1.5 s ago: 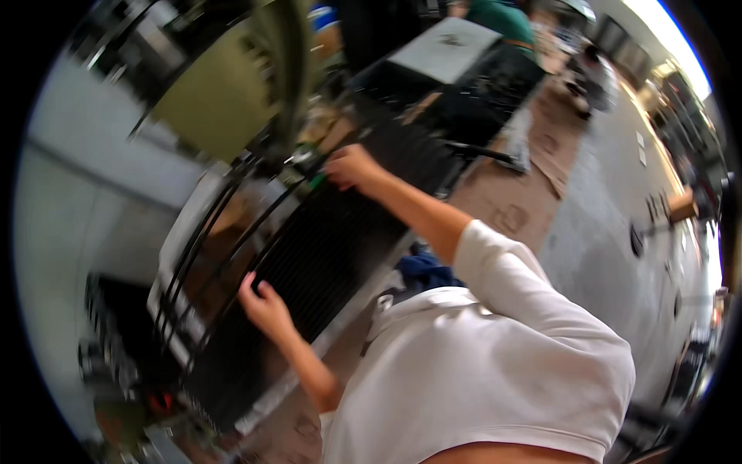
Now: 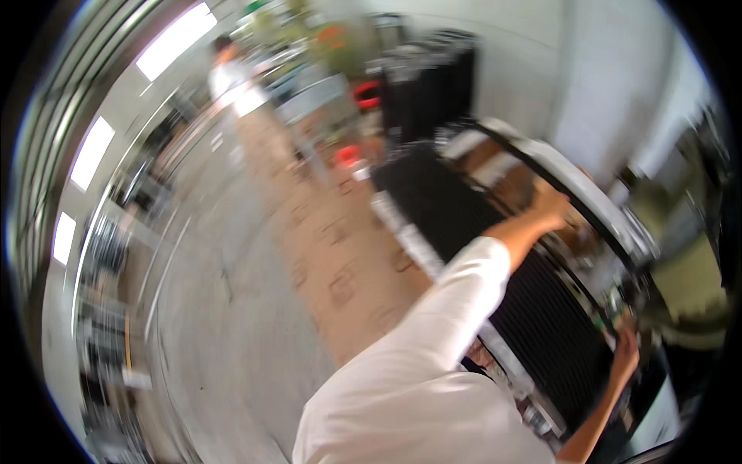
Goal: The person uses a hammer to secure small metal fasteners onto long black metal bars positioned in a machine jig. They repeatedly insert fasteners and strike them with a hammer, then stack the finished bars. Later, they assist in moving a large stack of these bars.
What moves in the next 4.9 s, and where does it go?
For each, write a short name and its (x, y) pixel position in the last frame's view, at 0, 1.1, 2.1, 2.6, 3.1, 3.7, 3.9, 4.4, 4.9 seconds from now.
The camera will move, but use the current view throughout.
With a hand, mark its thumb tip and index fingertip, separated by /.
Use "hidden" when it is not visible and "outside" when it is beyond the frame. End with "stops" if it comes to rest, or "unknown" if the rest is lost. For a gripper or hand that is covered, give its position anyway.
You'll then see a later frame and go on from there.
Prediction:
long black metal bar: (576, 278) (585, 268) (589, 274) (580, 268) (583, 283) (583, 283) (583, 283) (583, 283) (592, 286)
left hand: (555, 217)/(557, 206) (545, 227)/(546, 223) unknown
right hand: (623, 339)/(627, 330) (623, 324)/(626, 323) (625, 324)/(627, 324) (619, 326)/(621, 324) (633, 440)/(638, 431) unknown

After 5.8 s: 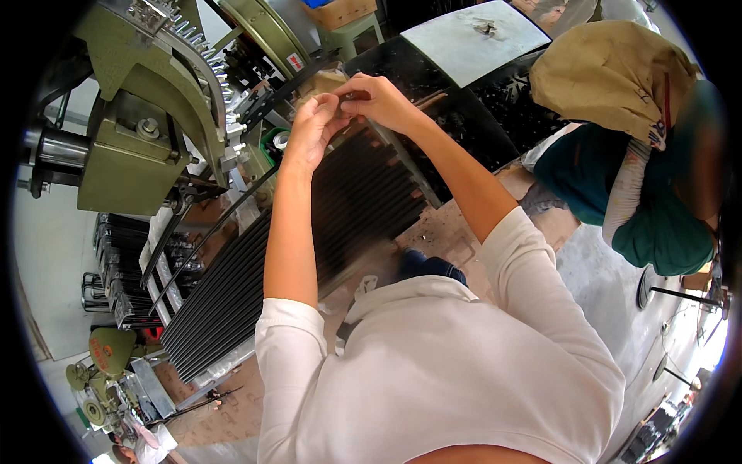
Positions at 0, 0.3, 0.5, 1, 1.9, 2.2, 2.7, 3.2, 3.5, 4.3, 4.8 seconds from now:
hammer with black grip and yellow-green tip: (459, 174) (459, 174) (459, 174) (459, 174) (432, 158) (428, 159) (445, 154) (429, 161) (429, 165) (434, 163) (436, 165)
long black metal bar: (232, 210) (233, 209) (233, 209) (238, 205) (243, 198) (240, 201) stops
small black end plug: (342, 100) (358, 102) (355, 104) (357, 109) (364, 107) (359, 107) (360, 109) hidden hidden hidden hidden
left hand: (333, 97)/(338, 93) (338, 123)/(337, 110) (338, 123)/(337, 112) (348, 118)/(345, 113) (353, 116)/(348, 112) (357, 114)/(353, 110) (356, 115)/(354, 113) (362, 114)/(353, 115) (362, 115)/(353, 117) (363, 116)/(353, 120) (351, 117)/(341, 119)
right hand: (347, 106)/(339, 96) (354, 110)/(356, 99) (353, 111)/(353, 101) (404, 137)/(416, 125) (423, 148)/(410, 128) (416, 150)/(403, 130) (433, 144)/(427, 122) (416, 153)/(404, 131) (418, 155)/(406, 134) (426, 154)/(419, 132) (426, 155)/(416, 134)

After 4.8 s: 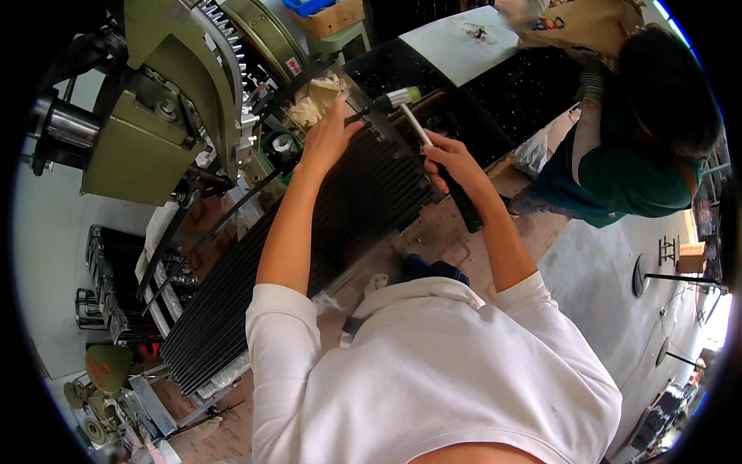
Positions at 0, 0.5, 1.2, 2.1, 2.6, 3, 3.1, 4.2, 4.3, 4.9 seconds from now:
hammer with black grip and yellow-green tip: (436, 159) (429, 155) (445, 145) (445, 151) (466, 166) stops
small black fastener clip: hidden hidden hidden hidden hidden hidden hidden (310, 194) (304, 194) (280, 183)
left hand: (353, 116)/(343, 119) (345, 126)/(337, 131) (345, 126)/(337, 131) (341, 127)/(332, 127) (356, 120)/(345, 106) (360, 127)/(354, 109) (365, 127)/(359, 110) (287, 186)/(290, 176) (280, 191)/(283, 180) (236, 224)/(228, 218)
right hand: (428, 148)/(416, 130) (423, 148)/(411, 128) (432, 136)/(422, 117) (432, 146)/(420, 126) (479, 116)/(479, 113) (485, 108)/(486, 107) (487, 105)/(489, 104) (328, 202)/(323, 205) (321, 203)/(320, 203) (283, 182)/(290, 192)

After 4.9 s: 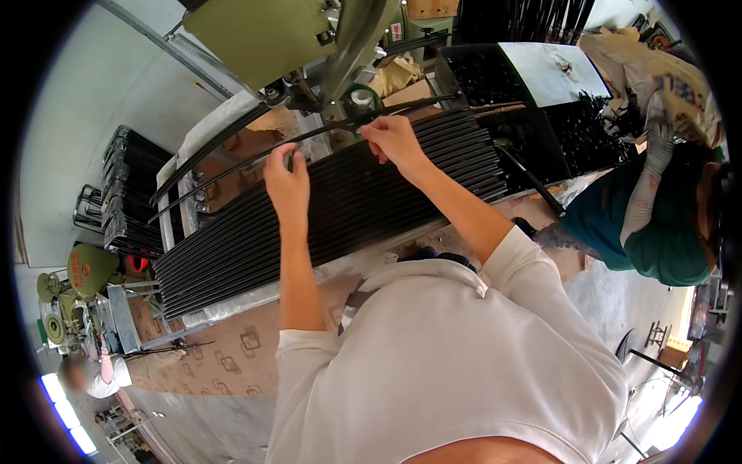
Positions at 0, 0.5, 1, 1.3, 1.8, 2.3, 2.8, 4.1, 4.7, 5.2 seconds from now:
long black metal bar: (290, 142) (284, 145) (297, 143) (296, 146) (295, 137) (282, 113) (275, 110) hidden (278, 117) (278, 117)
long black metal bar: hidden hidden hidden hidden hidden hidden hidden (287, 133) (295, 140) (304, 137)
left hand: (297, 155)/(291, 146) (261, 172)/(244, 155) (260, 176)/(243, 158) (257, 178)/(241, 160) (251, 176)/(233, 158) (236, 148)/(227, 138) (232, 144)/(228, 133) (229, 158)/(227, 160) (242, 167)/(242, 160) (420, 140)/(426, 124)
right hand: (364, 129)/(367, 141) (358, 127)/(363, 137) (369, 128)/(373, 137) (370, 131)/(371, 137) (372, 115)/(370, 113) (380, 66)/(376, 66) (385, 68)/(380, 67) (358, 109)/(357, 106) (362, 118)/(358, 113) (519, 163)/(515, 161)

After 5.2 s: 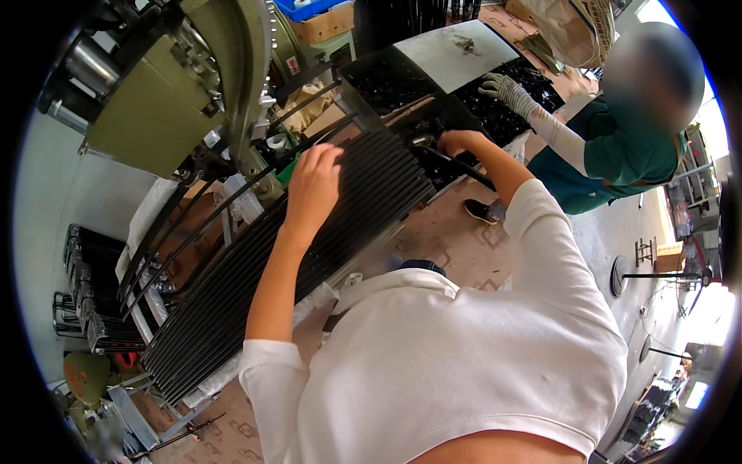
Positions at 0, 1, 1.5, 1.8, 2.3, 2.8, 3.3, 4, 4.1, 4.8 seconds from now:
hammer with black grip and yellow-green tip: (457, 164) (457, 164) hidden hidden hidden (453, 160) (430, 150) (431, 155) (450, 149) (428, 151)
small black end plug: hidden (394, 103) (370, 113) (367, 106) (362, 113) (362, 111) (362, 111) hidden hidden hidden
left hand: (336, 167)/(338, 150) (390, 120)/(387, 99) (370, 117)/(365, 112) (350, 122)/(346, 112) (357, 117)/(351, 114) (356, 118)/(350, 115) (358, 116)/(352, 114) (360, 116)/(355, 117) (361, 115)/(355, 118) (361, 110)/(348, 110)
right hand: (446, 152)/(442, 152) (401, 103)/(393, 102) (379, 122)/(373, 111) (368, 113)/(367, 110) (373, 119)/(368, 102) (440, 152)/(431, 157) (419, 147)/(413, 149) (426, 150)/(415, 141) (437, 143)/(428, 137) (418, 145)/(406, 134)

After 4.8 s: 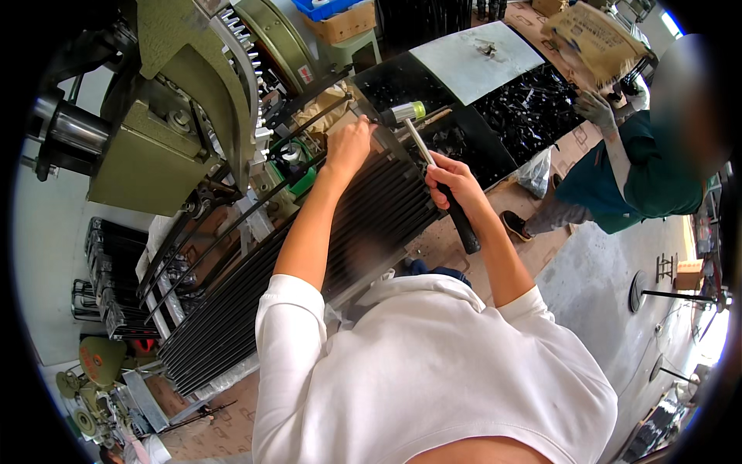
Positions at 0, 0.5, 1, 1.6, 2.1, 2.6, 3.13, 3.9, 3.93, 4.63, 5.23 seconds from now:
hammer with black grip and yellow-green tip: (439, 176) (458, 170) (465, 163) (454, 166) (471, 186) (468, 204) stops
small black fastener clip: hidden hidden hidden hidden hidden hidden (522, 107) (373, 151) (361, 158) (276, 193) (280, 193)
left hand: (374, 125)/(362, 124) (366, 131)/(352, 135) (362, 135)/(354, 141) (362, 136)/(354, 139) (373, 132)/(361, 130) (364, 127)/(353, 131) (381, 139)/(370, 120) (368, 167)/(390, 177) (356, 174)/(380, 187) (246, 266)/(234, 259) (242, 262)/(233, 258)
right hand: (430, 167)/(419, 153) (444, 159)/(437, 154) (446, 155)/(437, 149) (434, 164)/(427, 159) (462, 176)/(454, 176) (510, 127)/(507, 125) (510, 104)/(513, 100) (383, 139)/(380, 144) (368, 147)/(366, 153) (280, 190)/(282, 204) (280, 187)/(286, 201)

